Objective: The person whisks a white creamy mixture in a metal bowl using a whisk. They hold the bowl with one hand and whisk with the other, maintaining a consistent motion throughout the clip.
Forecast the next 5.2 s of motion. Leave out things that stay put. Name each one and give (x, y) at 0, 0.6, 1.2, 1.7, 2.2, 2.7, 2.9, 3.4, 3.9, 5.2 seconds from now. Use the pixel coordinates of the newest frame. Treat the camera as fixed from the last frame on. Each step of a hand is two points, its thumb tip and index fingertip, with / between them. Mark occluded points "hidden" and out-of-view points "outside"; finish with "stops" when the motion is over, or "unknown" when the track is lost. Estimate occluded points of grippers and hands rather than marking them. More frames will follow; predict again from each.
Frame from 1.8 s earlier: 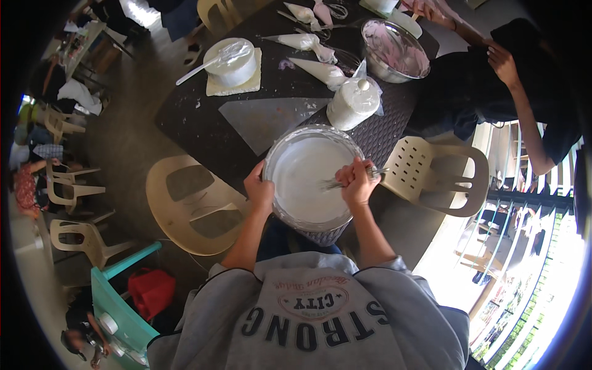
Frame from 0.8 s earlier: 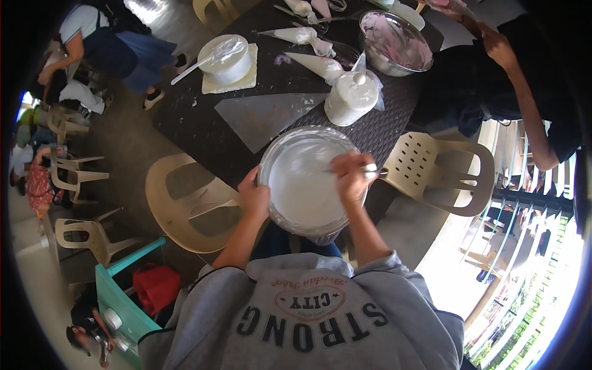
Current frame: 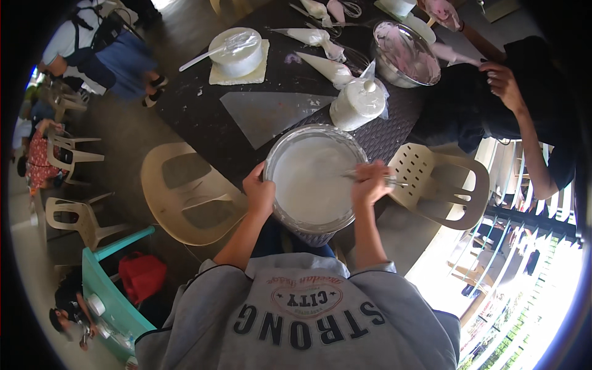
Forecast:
metal bowl of white cream: (315, 179) (306, 181) (308, 186) (303, 182) (304, 176) (307, 179) (303, 179) (296, 168) (302, 173) (302, 167)
metal whisk: (363, 177) (341, 184) (371, 172) (347, 186) (321, 191) (343, 156) (336, 184) (320, 210) (313, 210) (302, 189)
left hand: (267, 183)/(268, 160) (259, 187)/(260, 165) (262, 192)/(261, 172) (257, 189)/(257, 166) (257, 178)/(256, 156) (259, 173)/(261, 151) (257, 177)/(258, 155) (252, 174)/(250, 146) (264, 181)/(266, 153) (252, 169)/(254, 145)
right hand: (373, 161)/(374, 175) (355, 159)/(358, 171) (370, 157)/(374, 167) (355, 166)/(357, 174) (335, 168)/(341, 180) (352, 149)/(358, 157) (344, 160)/(347, 166) (334, 233)/(330, 215) (324, 236)/(325, 222) (312, 212)/(313, 189)

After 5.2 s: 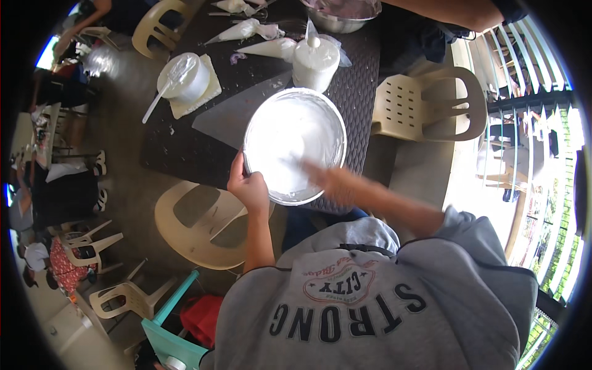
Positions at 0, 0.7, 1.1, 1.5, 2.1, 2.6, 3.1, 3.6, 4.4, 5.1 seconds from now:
metal bowl of white cream: (295, 146) (287, 157) (282, 158) (286, 160) (282, 156) (283, 150) (275, 148) (265, 148) stops
metal whisk: (305, 166) (301, 173) (323, 171) (295, 203) (289, 192) (302, 196) (312, 167) (306, 149) (299, 185) (296, 154)
left hand: (250, 171)/(242, 148) (241, 182)/(231, 159) (239, 187)/(228, 166) (240, 186)/(228, 164) (239, 183)/(230, 159) (240, 177)/(229, 153) (235, 170)/(226, 145) (230, 164)/(222, 141) (230, 159)/(222, 135) (230, 158)/(222, 132)
right hand: (324, 183)/(316, 162) (326, 181)/(309, 159) (329, 201)/(313, 180) (315, 210)/(304, 184) (306, 208)/(297, 180) (305, 208)/(297, 182) (308, 191)/(302, 165) (305, 183)/(298, 157) (295, 195)/(293, 165) (297, 184)/(296, 154)

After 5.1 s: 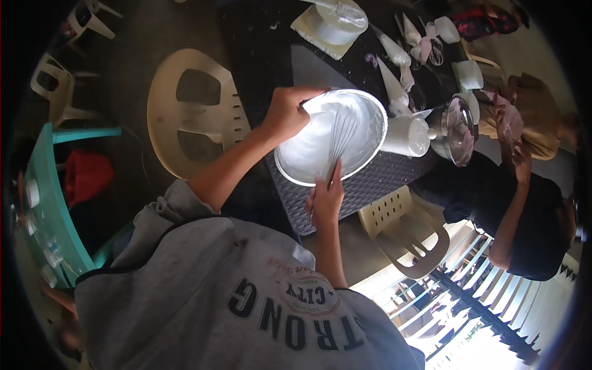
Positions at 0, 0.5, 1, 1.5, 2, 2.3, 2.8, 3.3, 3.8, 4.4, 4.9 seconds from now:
metal bowl of white cream: (331, 137) (329, 136) (326, 137) (324, 134) (328, 135) (326, 139) (329, 142) (326, 141) (319, 134) (322, 148) (321, 150)
metal whisk: (332, 162) (335, 159) (323, 156) (307, 163) (296, 183) (295, 177) (296, 183) (294, 185) (305, 172) (356, 164) (349, 164)
left hand: (302, 107)/(328, 88) (296, 108)/(319, 89) (294, 111)/(318, 92) (289, 110)/(312, 88) (297, 102)/(314, 86) (298, 102)/(321, 86) (301, 106)/(321, 91) (302, 108)/(324, 93) (278, 101)/(291, 82) (280, 125)/(293, 104) (278, 126)/(293, 103)
right hand: (309, 180)/(328, 161) (313, 183)/(331, 164) (305, 180)/(325, 160) (303, 183)/(321, 158) (303, 191)/(318, 168) (307, 188)/(321, 163) (307, 196)/(321, 171) (300, 199)/(314, 175) (306, 185)/(312, 164) (356, 177)/(364, 161) (353, 167)/(356, 165)

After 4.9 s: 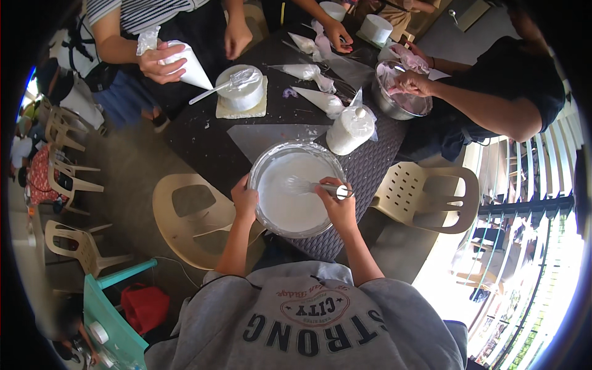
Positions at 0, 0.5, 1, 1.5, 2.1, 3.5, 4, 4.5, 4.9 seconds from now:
metal bowl of white cream: (298, 190) (298, 195) (302, 211) (315, 207) (313, 203) (314, 204) (315, 204) (310, 205) (309, 202)
metal whisk: (316, 188) (337, 182) (332, 202) (339, 211) (327, 203) (327, 203) (351, 191) (341, 199) (323, 203)
left hand: (255, 194)/(255, 172) (258, 197)/(258, 174) (261, 209)/(263, 189) (272, 211)/(272, 191) (272, 209)/(269, 190) (272, 209)/(270, 190) (273, 210)/(272, 189) (265, 208)/(264, 189) (266, 203)/(267, 187)
right hand: (320, 188)/(323, 184) (340, 153)/(338, 165) (342, 177)/(343, 189) (335, 192)/(336, 205) (320, 191)/(325, 200) (319, 192)/(326, 200) (363, 178)/(360, 188) (344, 181)/(346, 190) (329, 185)/(333, 195)

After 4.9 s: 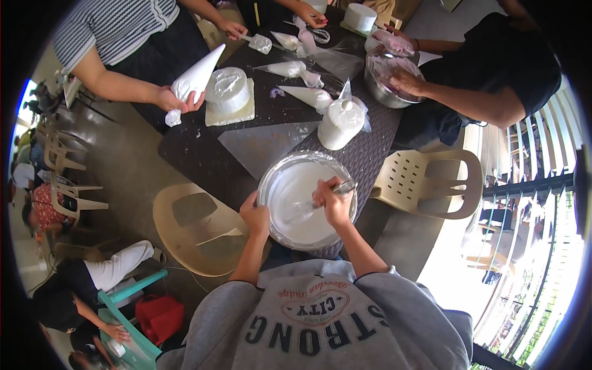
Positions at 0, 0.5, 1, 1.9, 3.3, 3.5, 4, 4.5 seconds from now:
right hand: (324, 182)/(328, 191) (310, 190)/(317, 197) (312, 193)/(318, 200) (310, 189)/(317, 197) (315, 189)/(322, 195) (317, 190)/(323, 195) (322, 193)/(327, 198) (316, 192)/(321, 196)

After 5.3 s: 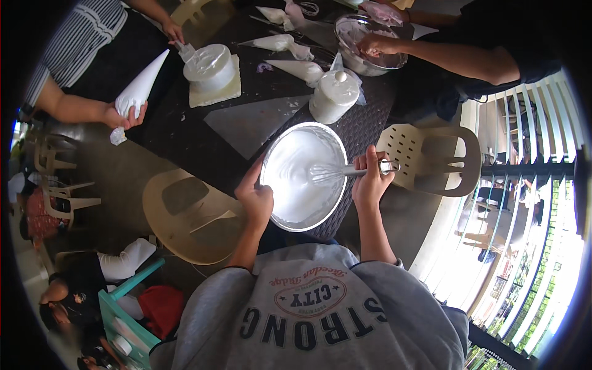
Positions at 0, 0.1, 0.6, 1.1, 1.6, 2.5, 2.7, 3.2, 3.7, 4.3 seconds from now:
metal whisk: (352, 170) (353, 163) (358, 187) (318, 195) (308, 194) (358, 196) (349, 189) (342, 176) (321, 181) (360, 165)
left hand: (261, 187)/(264, 156) (260, 185)/(265, 155) (258, 188)/(255, 161) (259, 192)/(255, 171) (259, 194)/(256, 174) (258, 190)/(252, 169) (257, 189)/(252, 169) (252, 181)/(251, 163) (258, 182)/(259, 167) (254, 187)/(253, 167)
right hand: (372, 147)/(372, 163) (374, 142)/(374, 157) (378, 170)/(377, 180) (304, 195)/(312, 201) (297, 201)/(303, 208) (381, 194)/(384, 205) (354, 183)/(361, 190) (349, 148)/(351, 160) (335, 150)/(335, 161) (366, 144)/(365, 157)

